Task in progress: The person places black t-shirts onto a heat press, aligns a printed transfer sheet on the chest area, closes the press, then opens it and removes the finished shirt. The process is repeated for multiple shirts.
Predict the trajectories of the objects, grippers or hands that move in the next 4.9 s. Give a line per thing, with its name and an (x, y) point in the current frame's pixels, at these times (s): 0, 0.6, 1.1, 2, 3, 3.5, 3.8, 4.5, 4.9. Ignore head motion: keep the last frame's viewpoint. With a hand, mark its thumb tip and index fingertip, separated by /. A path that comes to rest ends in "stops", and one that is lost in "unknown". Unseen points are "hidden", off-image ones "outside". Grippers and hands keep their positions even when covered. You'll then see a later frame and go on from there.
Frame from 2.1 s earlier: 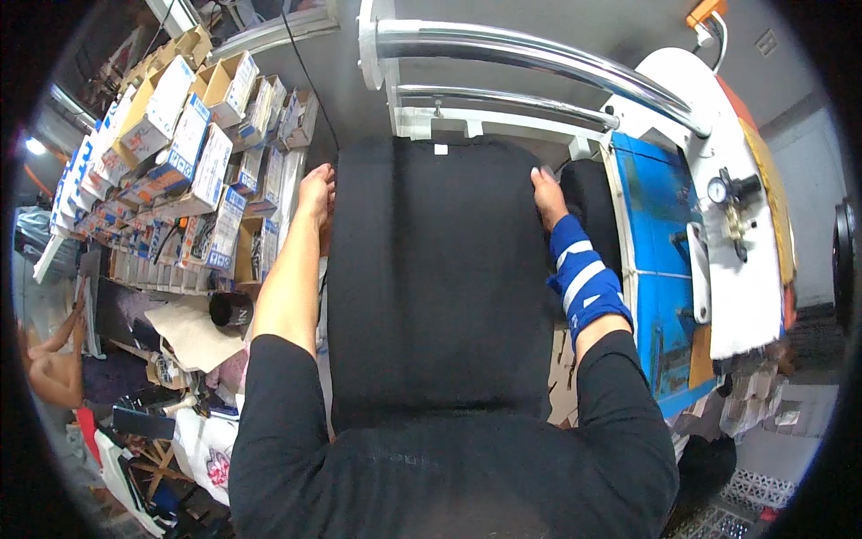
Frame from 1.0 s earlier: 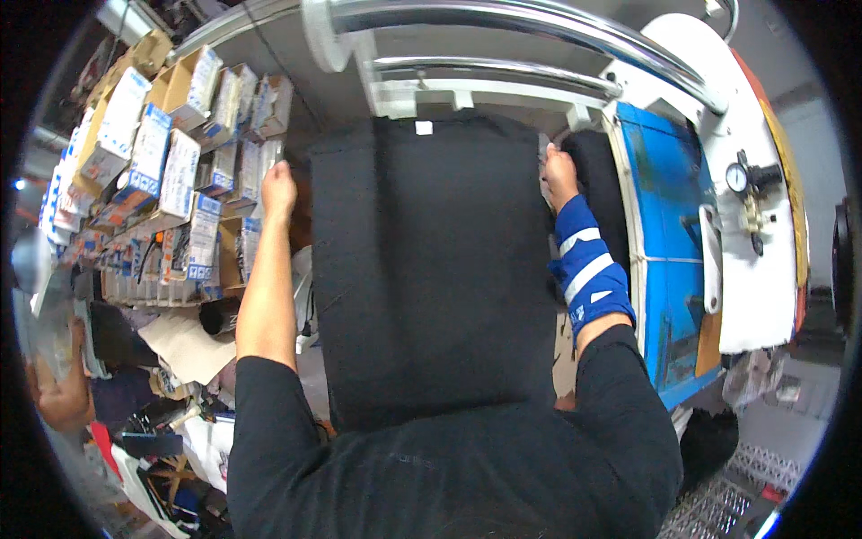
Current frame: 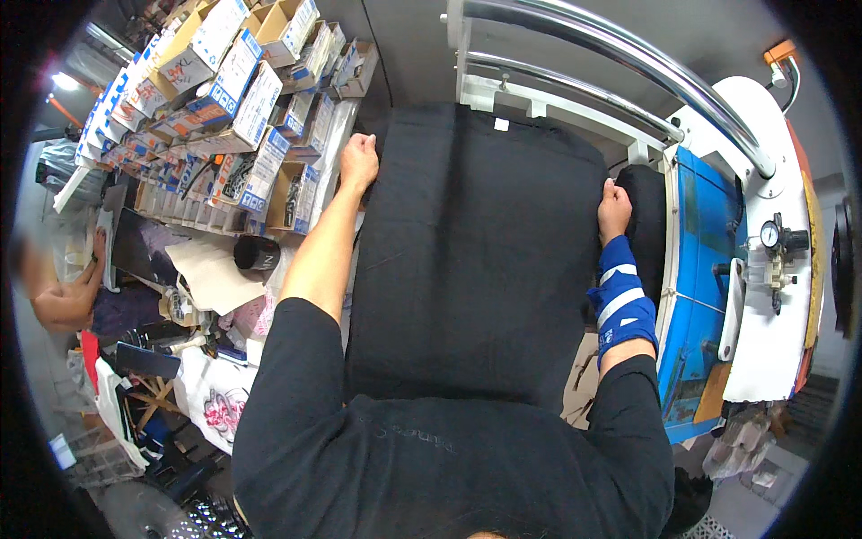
black t-shirt with white neck tag: (474, 256) (479, 255) (479, 255) (482, 272) (479, 260) stops
small pink logo transfer sheet: hidden hidden hidden hidden hidden (278, 287) (268, 288) (519, 303) (554, 271)
left hand: (372, 135)/(370, 142) (381, 134)/(376, 138) (356, 302)/(361, 300) (345, 319)/(356, 318) (286, 379)/(271, 376) (274, 300)/(266, 302) (277, 308)/(274, 306) (478, 238)/(479, 226) (490, 133)/(503, 127)
right hand: (608, 178)/(605, 190) (598, 178)/(598, 192) (586, 333)/(571, 341) (578, 350)/(567, 346) (468, 311)/(480, 281) (466, 317)/(477, 287) (464, 322)/(474, 294) (536, 315)/(539, 313) (574, 276)/(577, 270)

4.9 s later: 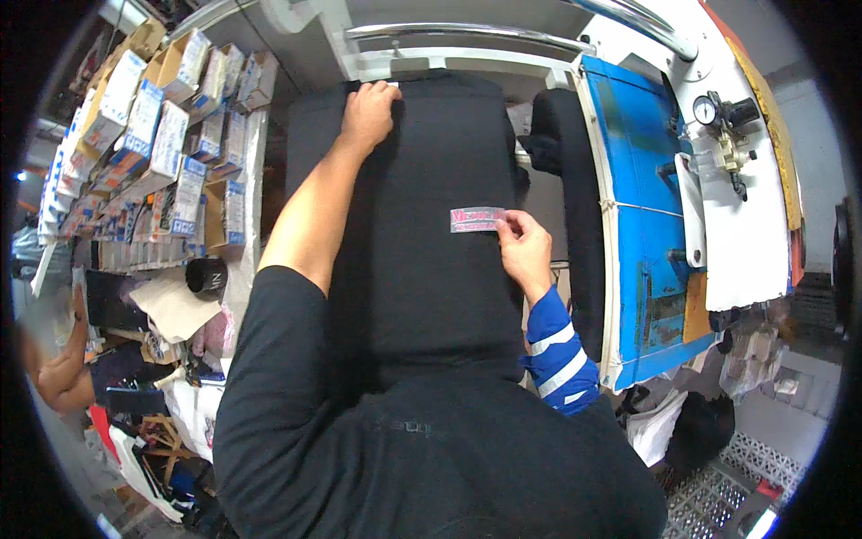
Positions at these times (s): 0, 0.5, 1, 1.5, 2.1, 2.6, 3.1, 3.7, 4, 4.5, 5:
small pink logo transfer sheet: (477, 220) (467, 170) (456, 151) (448, 145) stops
left hand: (384, 105)/(396, 95) (441, 104)/(456, 91) (421, 185)/(418, 167) (434, 177)/(424, 149) (428, 177)/(420, 150) stops
right hand: (500, 219)/(504, 213) (487, 173)/(493, 169) (487, 165)/(503, 147) (452, 180)/(467, 152) stops

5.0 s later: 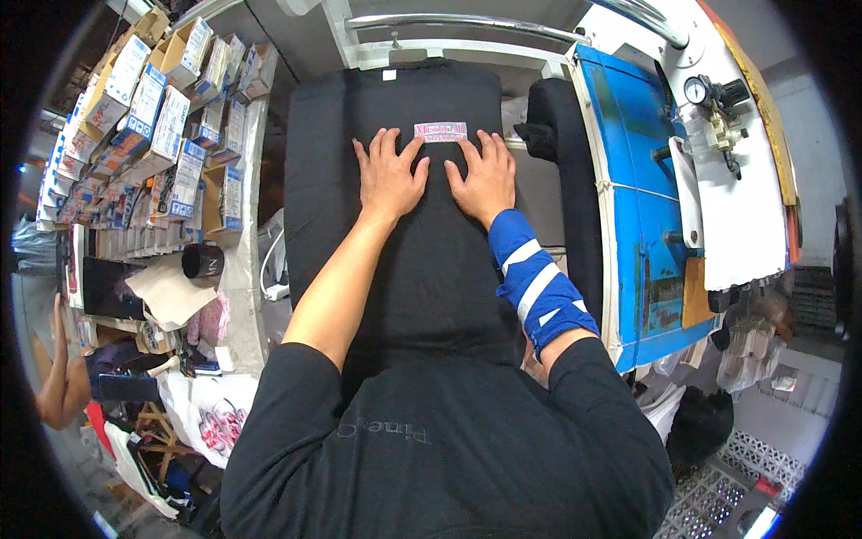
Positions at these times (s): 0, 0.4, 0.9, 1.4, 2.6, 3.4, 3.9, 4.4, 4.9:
left hand: (424, 161)/(419, 137) (424, 162)/(418, 137) (424, 161)/(419, 137) (424, 161)/(419, 137) (413, 146)/(409, 129) stops

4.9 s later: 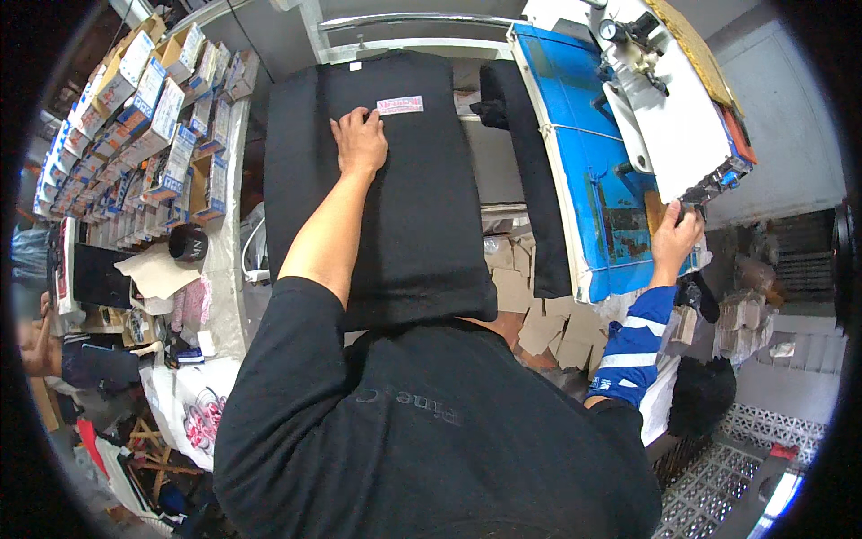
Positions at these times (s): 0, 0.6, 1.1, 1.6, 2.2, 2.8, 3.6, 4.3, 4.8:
blue and white heat press head: (633, 127) (632, 130) (612, 135) (514, 136) (406, 127) stops
black Medical Technology t-shirt: (532, 175) (532, 175) (532, 175) (532, 175) (532, 175) (546, 167) (494, 311) (458, 442) (481, 357)
left hand: (381, 124)/(376, 112) (379, 124)/(375, 111) (369, 117)/(365, 103) (229, 228)/(225, 216) (206, 316)/(203, 306) (521, 292)/(521, 294) (529, 392)/(511, 375) (489, 494)/(466, 487) (478, 467)/(472, 464)
right hand: (671, 201)/(681, 204) (671, 202)/(681, 207) (631, 196)/(650, 212) (513, 219)/(611, 164) (505, 218)/(539, 186) (622, 243)/(624, 243) (557, 361)/(542, 371) (547, 505)/(538, 489) (594, 345)/(588, 345)

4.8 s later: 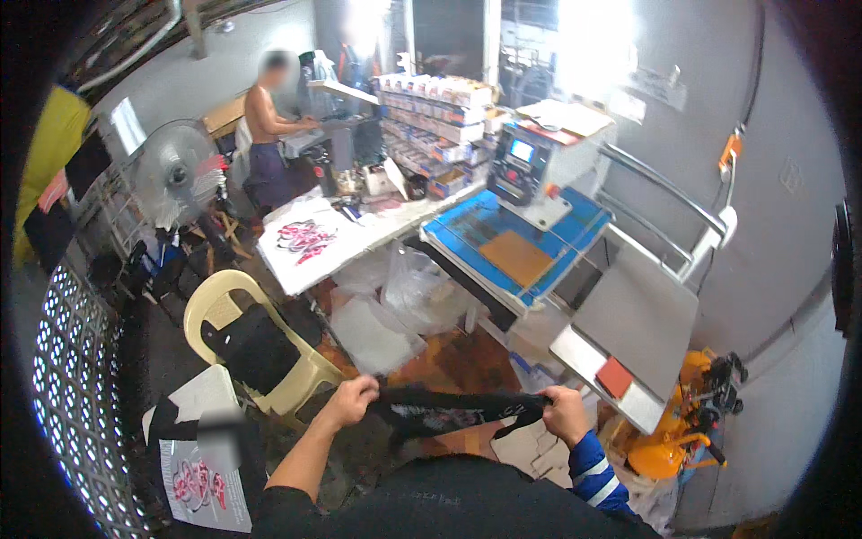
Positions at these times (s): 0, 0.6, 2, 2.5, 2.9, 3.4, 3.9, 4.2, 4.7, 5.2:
black Medical Technology t-shirt: (455, 411) (551, 393) (668, 286) (656, 298) (657, 306) (698, 240) (642, 309) stops
left hand: (374, 393)/(375, 388) (450, 362)/(450, 356) (517, 227)/(524, 217) (543, 263)/(551, 256) (547, 271)/(554, 267) (617, 189)/(614, 184) (605, 230)/(603, 232) (615, 234)/(613, 229) (620, 253)/(615, 249) (610, 242)/(607, 241)
right hand: (542, 402)/(537, 395) (614, 430)/(611, 422) (693, 393)/(695, 378) (708, 411)/(710, 403) (694, 418)/(697, 412) (755, 290)/(756, 288) (700, 304)/(696, 305) (696, 299)/(700, 300) (684, 304)/(686, 309) (696, 311)/(697, 314)

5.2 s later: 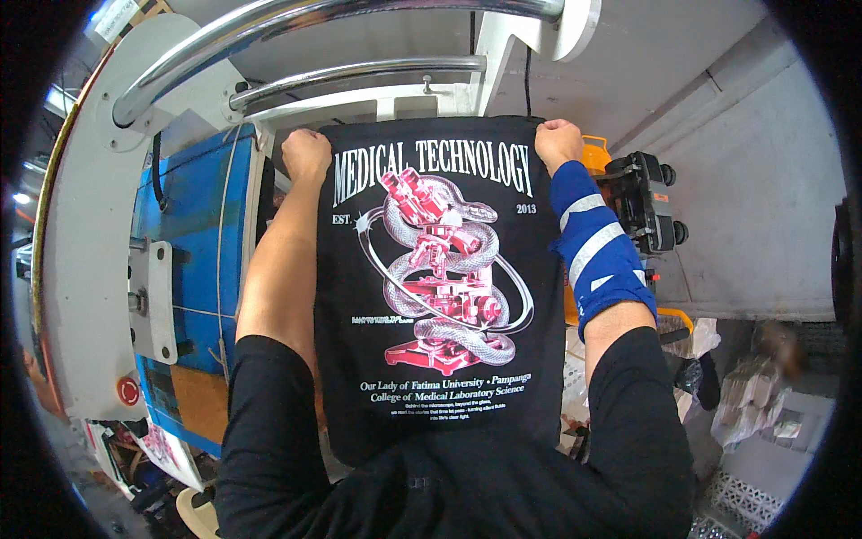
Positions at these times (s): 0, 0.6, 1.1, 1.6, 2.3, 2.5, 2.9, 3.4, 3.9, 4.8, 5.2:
black Medical Technology t-shirt: (438, 283) (440, 293) (442, 299) (440, 301) (443, 297) (438, 294) (435, 308) (436, 313) (435, 314) (431, 347) (437, 340)
left hand: (319, 136)/(316, 136) (378, 174)/(366, 149) (320, 332)/(312, 322) (321, 342)/(321, 340) (315, 327)/(320, 323) (321, 329)/(325, 327) (331, 375)/(328, 378) (336, 389)/(331, 392) (330, 391)/(327, 392) (391, 405)/(383, 395) (393, 447)/(396, 442)
right hand: (542, 127)/(545, 126) (477, 169)/(499, 143) (559, 324)/(559, 317) (567, 325)/(559, 329) (571, 312)/(566, 314) (566, 310)/(557, 314) (565, 348)/(567, 354) (563, 365)/(566, 373) (567, 367)/(569, 374) (459, 428)/(479, 389) (487, 439)/(485, 421)

